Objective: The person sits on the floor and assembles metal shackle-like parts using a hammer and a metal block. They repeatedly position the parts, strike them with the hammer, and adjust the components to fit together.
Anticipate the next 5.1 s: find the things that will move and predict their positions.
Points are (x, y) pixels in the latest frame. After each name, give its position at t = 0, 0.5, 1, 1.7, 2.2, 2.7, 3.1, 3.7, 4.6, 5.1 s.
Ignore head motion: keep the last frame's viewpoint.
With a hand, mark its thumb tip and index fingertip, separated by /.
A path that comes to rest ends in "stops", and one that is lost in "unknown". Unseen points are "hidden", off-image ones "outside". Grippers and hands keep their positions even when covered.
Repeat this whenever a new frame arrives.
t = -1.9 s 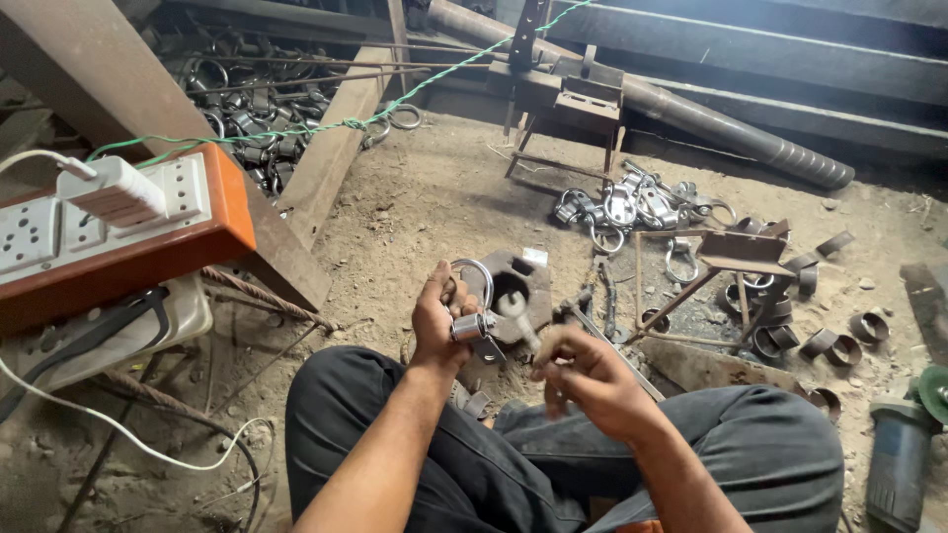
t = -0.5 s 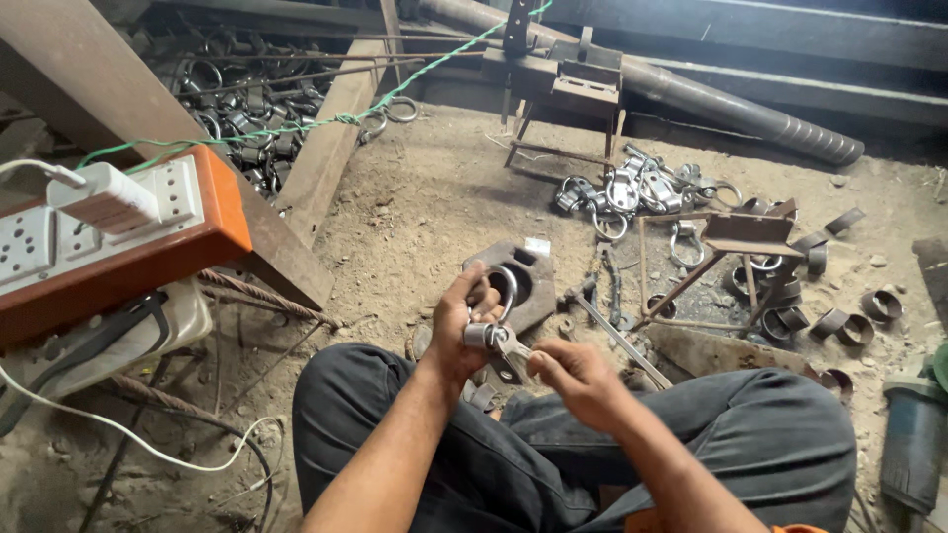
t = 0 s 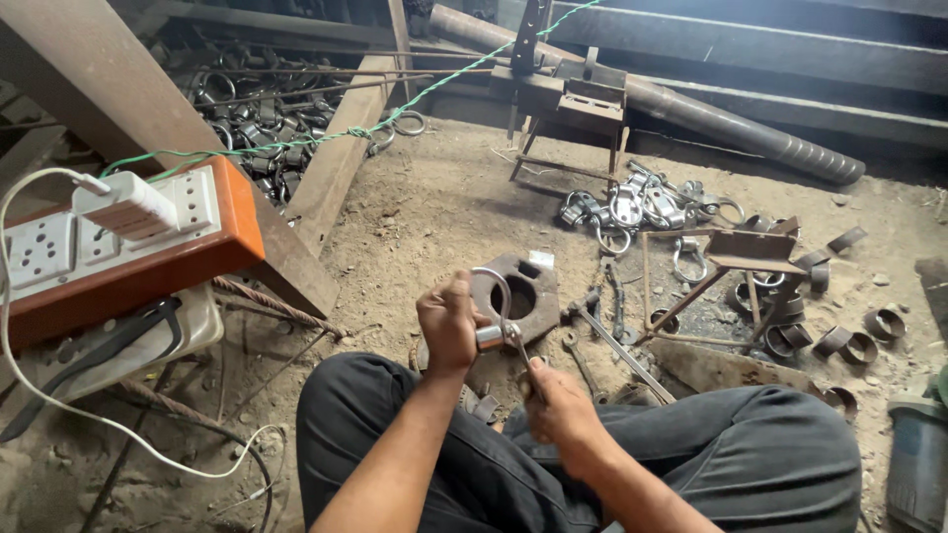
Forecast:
steel ring shackle with strap bracket: (493, 323) (497, 348) (491, 326) (491, 329) (499, 335) (507, 324) (498, 321) (500, 338) (497, 328) (522, 316)
open-end wrench: (524, 360) (537, 364) (521, 364) (536, 359) (538, 366) (528, 372) (547, 356) (542, 365) (521, 363) (531, 371)
left hand: (458, 275)/(468, 314) (499, 282)/(483, 314) (457, 273)/(464, 302) (458, 272)/(460, 304) (487, 282)/(490, 299) (503, 291)/(490, 325) (484, 279)/(479, 315) (491, 282)/(489, 301) (464, 274)/(474, 310) (518, 301)/(490, 338)
right hand: (536, 363)/(527, 391) (536, 370)/(540, 360) (527, 365)/(533, 400) (537, 359)/(559, 383) (535, 369)/(554, 387) (532, 371)/(534, 411) (557, 355)/(563, 391) (536, 366)/(555, 382) (522, 365)/(531, 405) (537, 369)/(539, 408)

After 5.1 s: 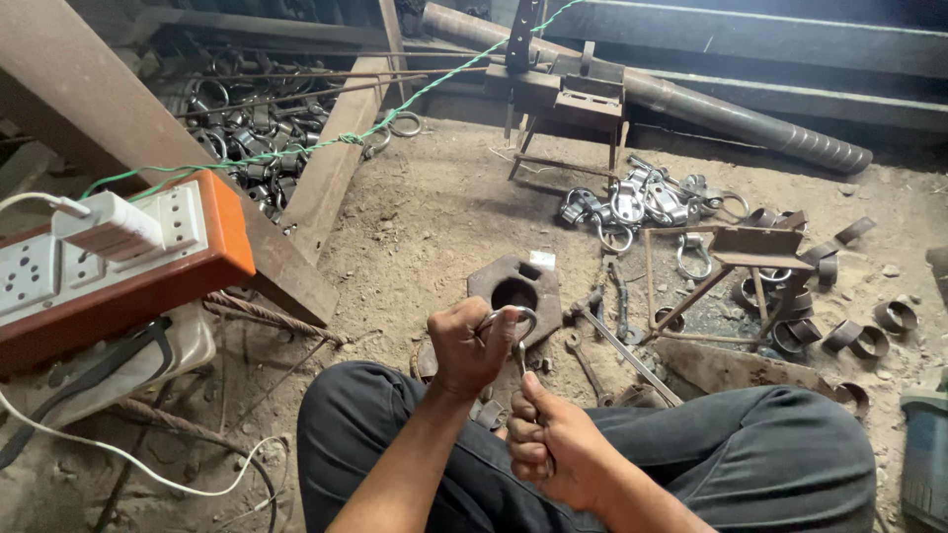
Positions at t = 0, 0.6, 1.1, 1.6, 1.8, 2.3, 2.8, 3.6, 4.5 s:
steel ring shackle with strap bracket: (514, 321) (490, 344) (493, 346) (490, 331) (482, 333) (490, 346) (494, 374) (500, 352) (494, 330)
left hand: (510, 307)/(483, 344) (481, 280)/(471, 307) (476, 281)/(469, 314) (466, 280)/(466, 323) (452, 267)/(457, 306) (481, 278)/(471, 308) (520, 301)/(501, 326) (493, 287)/(487, 313) (469, 272)/(466, 313)
right hand: (531, 374)/(534, 414) (534, 375)/(561, 383) (525, 376)/(540, 390) (519, 374)/(528, 415) (526, 377)/(542, 398) (528, 375)/(556, 388) (530, 393)/(560, 392) (532, 382)/(543, 399) (536, 372)/(530, 402)

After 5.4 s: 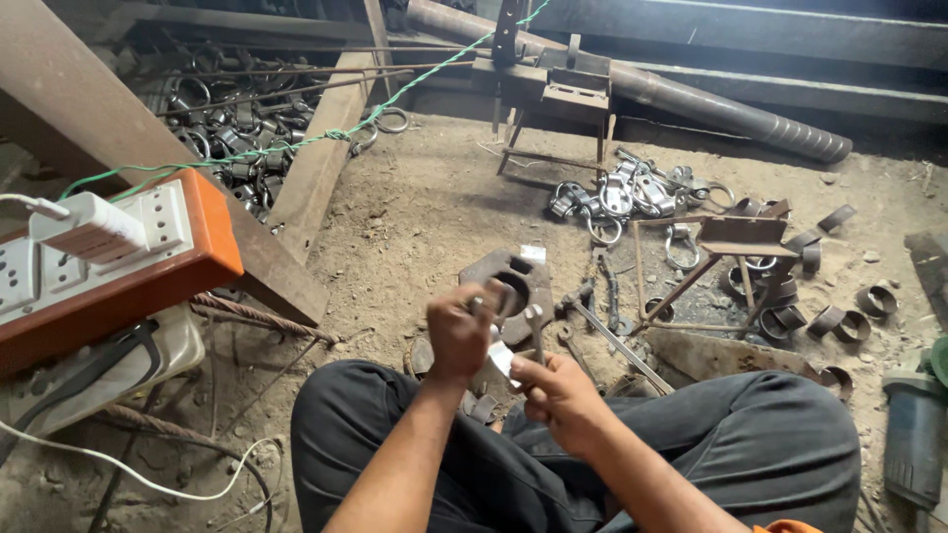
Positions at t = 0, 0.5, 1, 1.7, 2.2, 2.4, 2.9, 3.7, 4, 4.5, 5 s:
steel ring shackle with strap bracket: (496, 341) (479, 330) (484, 336) (484, 341) (477, 331) (476, 329) (486, 325) (500, 362) (519, 341) (489, 334) (515, 347)
open-end wrench: (538, 346) (534, 356) (530, 359) (519, 358) (503, 357) (499, 357) (507, 360) (524, 361) (541, 349) (532, 351) (566, 346)
left hand: (491, 283)/(492, 319) (432, 267)/(444, 300) (456, 271)/(456, 302) (460, 277)/(464, 306) (439, 271)/(455, 308) (442, 271)/(454, 308) (464, 276)/(462, 317) (493, 303)/(487, 337) (520, 314)/(505, 330) (436, 277)/(458, 298) (511, 334)/(539, 335)
right hand: (518, 360)/(519, 367) (507, 380)/(500, 369) (522, 367)/(521, 367) (515, 358)/(521, 365) (509, 360)/(496, 355) (507, 360)/(493, 345) (509, 377)/(501, 360) (507, 374)/(509, 392) (531, 361)/(534, 378) (526, 377)/(516, 379) (557, 373)/(541, 366)

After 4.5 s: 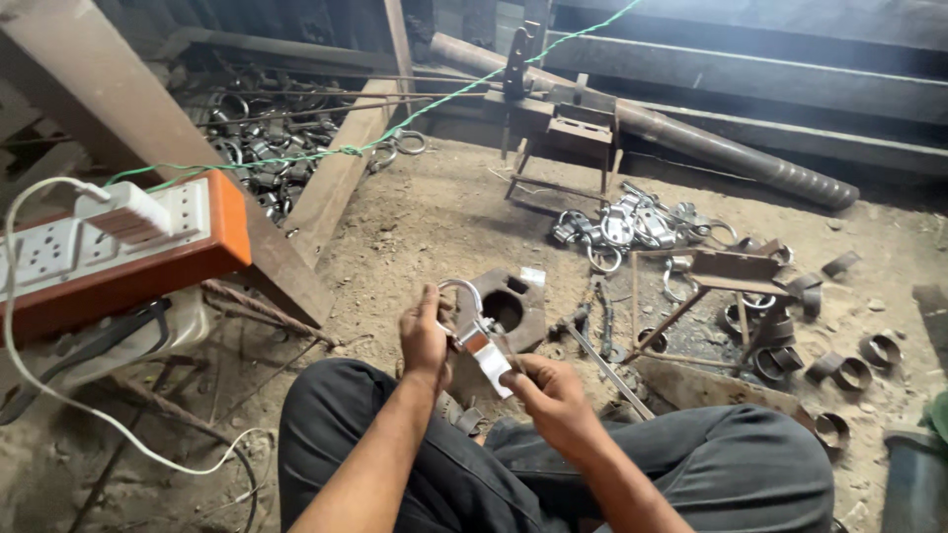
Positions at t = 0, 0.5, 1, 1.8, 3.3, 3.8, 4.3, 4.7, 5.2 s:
steel ring shackle with strap bracket: (474, 338) (497, 351) (506, 321) (500, 332) (493, 331) (530, 367) (518, 341) (518, 325) (541, 347)
open-end wrench: (512, 355) (543, 351) (550, 335) (558, 330) (530, 341) (545, 356) (542, 347) (579, 337) (603, 322)
left hand: (428, 281)/(448, 303) (497, 340)/(523, 341) (519, 336)/(538, 320) (510, 343)/(518, 333) (491, 347)/(482, 351) (520, 348)/(530, 367) (523, 347)/(522, 354) (509, 332)/(506, 343) (498, 322)/(503, 346)
right hand: (505, 379)/(496, 381) (533, 375)/(519, 369) (536, 352)/(521, 350) (576, 349)/(566, 359) (545, 367)/(534, 370) (510, 380)/(530, 345) (518, 368)/(526, 349) (548, 345)/(557, 339) (585, 331)/(578, 338)

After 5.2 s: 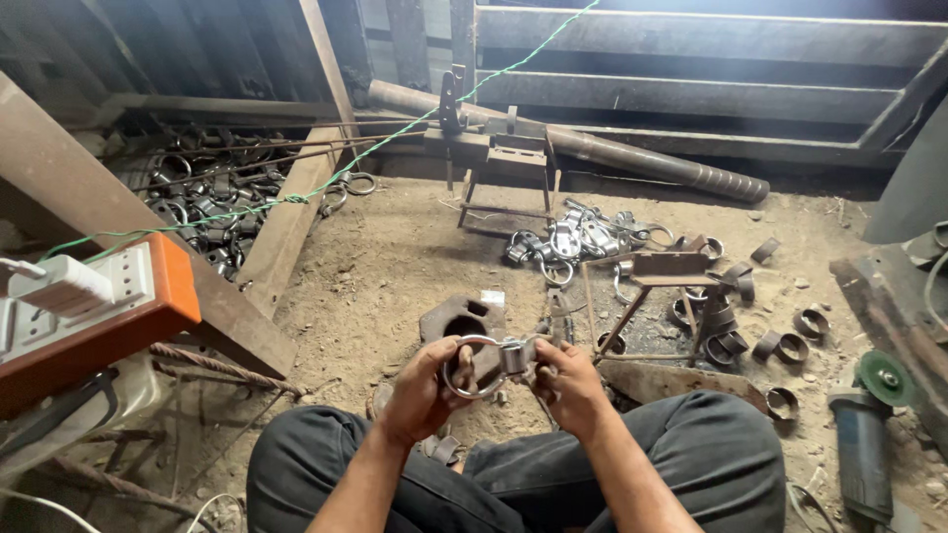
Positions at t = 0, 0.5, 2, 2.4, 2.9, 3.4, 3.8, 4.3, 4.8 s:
steel ring shackle with strap bracket: (501, 361) (490, 345) (509, 360) (507, 382) (506, 408) (488, 374) (451, 350) (461, 360) (465, 388)
open-end wrench: (560, 330) (579, 337) (602, 315) (592, 320) (568, 325) (547, 324) (480, 374) (489, 376) (498, 383)
left hand: (453, 341)/(462, 364) (441, 330)/(451, 344) (454, 337)/(483, 351) (425, 316)/(446, 321) (507, 365)/(498, 389) (479, 344)/(492, 365) (419, 321)/(447, 353) (428, 328)/(458, 341) (463, 337)/(458, 379)
right hand: (543, 341)/(538, 348) (558, 334)/(553, 333) (570, 328)/(562, 326) (562, 337)/(556, 333) (536, 346)/(530, 341) (536, 340)/(517, 348) (484, 382)/(485, 380) (487, 385)/(491, 371) (499, 391)/(498, 377)

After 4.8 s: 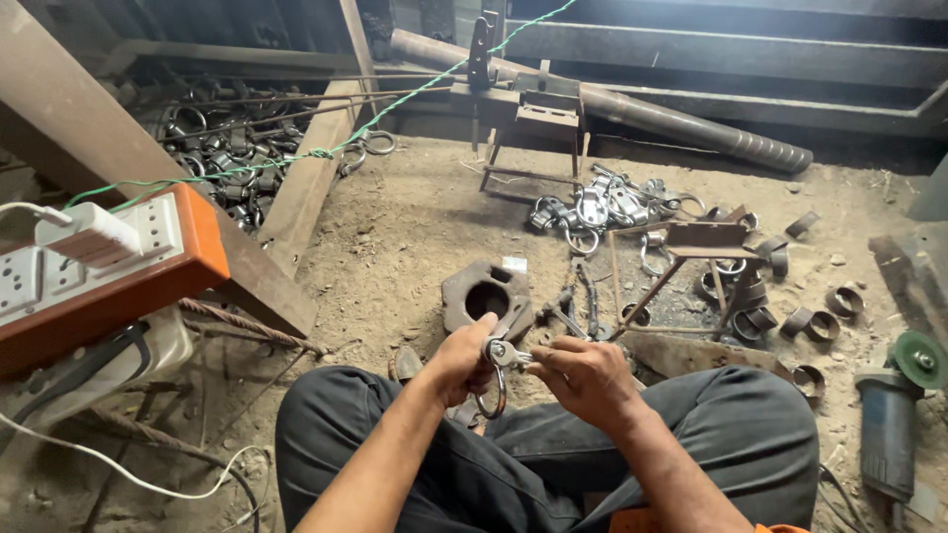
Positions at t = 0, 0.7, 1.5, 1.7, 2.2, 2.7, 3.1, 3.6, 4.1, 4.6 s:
steel ring shackle with strap bracket: (493, 363) (497, 333) (530, 335) (528, 337) (512, 327) (538, 331) (514, 395) hidden hidden hidden
open-end wrench: (530, 360) (546, 335) (562, 318) (560, 318) (542, 341) (570, 313) (522, 369) (596, 293) (532, 320) (530, 327)
left hand: (493, 312)/(487, 353) (457, 301)/(500, 330) (504, 343)/(520, 296) (509, 353)/(521, 295) (483, 299)/(513, 320) (447, 284)/(484, 292) (428, 289)/(435, 288) (434, 300)/(440, 297) (420, 301)/(426, 300) (402, 279)/(389, 273)
right hand: (531, 367)/(531, 354) (556, 359)/(552, 360) (560, 338)/(546, 345) (562, 338)/(546, 344) (546, 345)/(534, 353) (569, 332)/(556, 342) (524, 382)/(525, 394) (595, 313)/(579, 312) (539, 338)/(528, 342) (534, 346)/(523, 349)

